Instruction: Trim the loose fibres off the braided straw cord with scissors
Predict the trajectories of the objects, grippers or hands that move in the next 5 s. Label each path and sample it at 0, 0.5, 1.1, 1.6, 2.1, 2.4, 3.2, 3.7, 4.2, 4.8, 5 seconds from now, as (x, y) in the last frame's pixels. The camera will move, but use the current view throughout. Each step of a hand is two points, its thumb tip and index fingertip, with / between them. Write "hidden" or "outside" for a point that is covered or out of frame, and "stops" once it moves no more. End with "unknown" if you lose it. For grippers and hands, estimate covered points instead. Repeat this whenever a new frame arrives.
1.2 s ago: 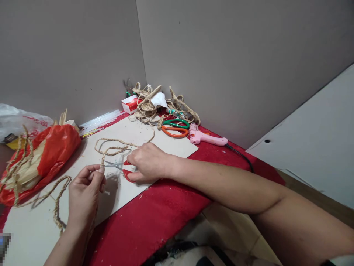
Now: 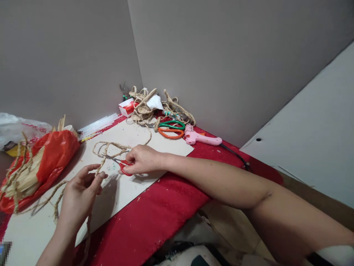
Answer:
small red-handled scissors: (119, 162) (118, 167) (115, 172) (117, 171) (119, 171) (120, 167) (118, 172) (118, 174) stops
braided straw cord: (98, 171) (94, 169) (98, 172) (100, 173) (101, 173) (89, 174) (92, 176) (101, 177) (102, 177) (104, 176) (105, 177)
left hand: (107, 171)/(103, 167) (96, 170)/(102, 167) (101, 174)/(104, 175) (104, 176)/(107, 175) (103, 177)/(107, 174) (95, 174)/(93, 171) (97, 177)/(96, 178) (104, 179)/(105, 181) (104, 182)/(104, 179) (108, 182)/(107, 180) (108, 182)/(108, 180)
right hand: (122, 172)/(136, 169) (123, 177)/(138, 170) (124, 180)/(132, 169) (124, 180)/(132, 171) (126, 176)/(133, 175) (125, 173)/(134, 172) (127, 181)/(136, 175) (125, 182)/(132, 172) (127, 179)/(134, 174) (127, 182)/(136, 175) (127, 182)/(136, 175)

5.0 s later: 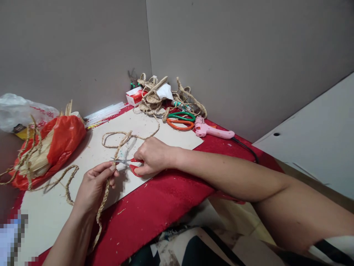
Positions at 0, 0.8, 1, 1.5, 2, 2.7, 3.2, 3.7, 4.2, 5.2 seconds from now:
small red-handled scissors: (127, 162) (127, 161) (125, 161) (125, 161) (128, 148) (130, 135) (132, 136) (126, 153) (125, 158) (125, 159)
braided straw cord: (114, 163) (113, 163) (112, 163) (114, 165) (120, 162) (128, 165) (124, 166) (107, 159) stops
left hand: (118, 168)/(116, 166) (116, 166)/(115, 164) (116, 167)/(114, 165) (118, 168)/(117, 165) (121, 168)/(122, 163) (127, 170)/(129, 172) (122, 167)/(129, 171) (110, 164)/(107, 163) (111, 163)/(107, 160) (112, 161)/(107, 160)
right hand: (135, 169)/(143, 163) (135, 167)/(142, 163) (135, 168)/(142, 163) (135, 170)/(143, 165) (122, 157)/(133, 161) (123, 149)/(132, 152) (124, 150)/(128, 152) (131, 163)/(139, 162) (132, 166)/(138, 156) (131, 165)/(139, 162)

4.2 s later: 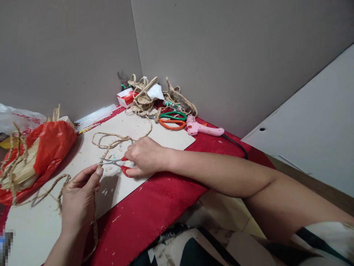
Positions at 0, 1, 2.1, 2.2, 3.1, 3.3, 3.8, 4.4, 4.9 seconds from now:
small red-handled scissors: (117, 163) (118, 163) (117, 155) (117, 159) (114, 162) (115, 161) (115, 162) (114, 164) (117, 156)
right hand: (125, 171)/(131, 160) (124, 170)/(132, 166) (123, 163)/(132, 161) (124, 167)/(132, 161) (123, 170)/(130, 159) (124, 168)/(132, 160) (122, 171)/(130, 160) (123, 173)/(129, 161) (123, 165)/(131, 161)

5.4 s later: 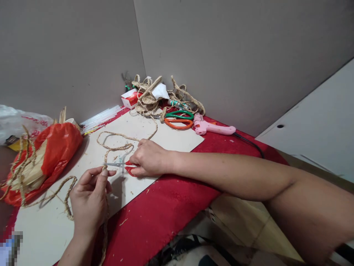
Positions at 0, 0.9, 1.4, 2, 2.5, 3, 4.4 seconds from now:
small red-handled scissors: (123, 165) (120, 166) (121, 151) (106, 141) (120, 135) (119, 133) (124, 165)
braided straw cord: (105, 168) (104, 170) (110, 169) (103, 174) (123, 174) (113, 172) (108, 168)
left hand: (108, 170)/(106, 171) (107, 171)/(106, 172) (111, 172)/(111, 168) (114, 176)/(106, 164) (124, 182)/(129, 182) (111, 177)/(116, 182) (110, 172)/(108, 169)
right hand: (130, 171)/(138, 166) (128, 175)/(135, 165) (117, 164)/(133, 167) (97, 148)/(111, 154) (108, 138)/(122, 146) (108, 143)/(124, 149) (133, 174)/(140, 164)

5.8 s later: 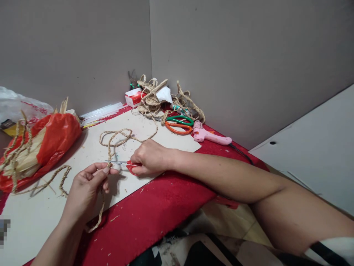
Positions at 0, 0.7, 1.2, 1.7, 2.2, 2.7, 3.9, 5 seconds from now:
small red-handled scissors: (124, 163) (124, 148) (131, 137) (123, 162) stops
braided straw cord: (109, 166) (122, 169) (121, 171) (104, 167) (102, 166) (106, 167) (105, 167) (103, 167)
left hand: (111, 168)/(109, 166) (122, 179)/(124, 173) (122, 176)/(120, 177) (107, 168)/(105, 165) (106, 168)/(105, 164) (110, 169)/(107, 166) (111, 167)/(107, 168) (108, 167)/(103, 166)
right hand: (133, 168)/(140, 167) (117, 164)/(128, 167) (122, 152)/(135, 160) (131, 171)/(141, 166) (134, 169)/(139, 160) (132, 171)/(137, 163) stops

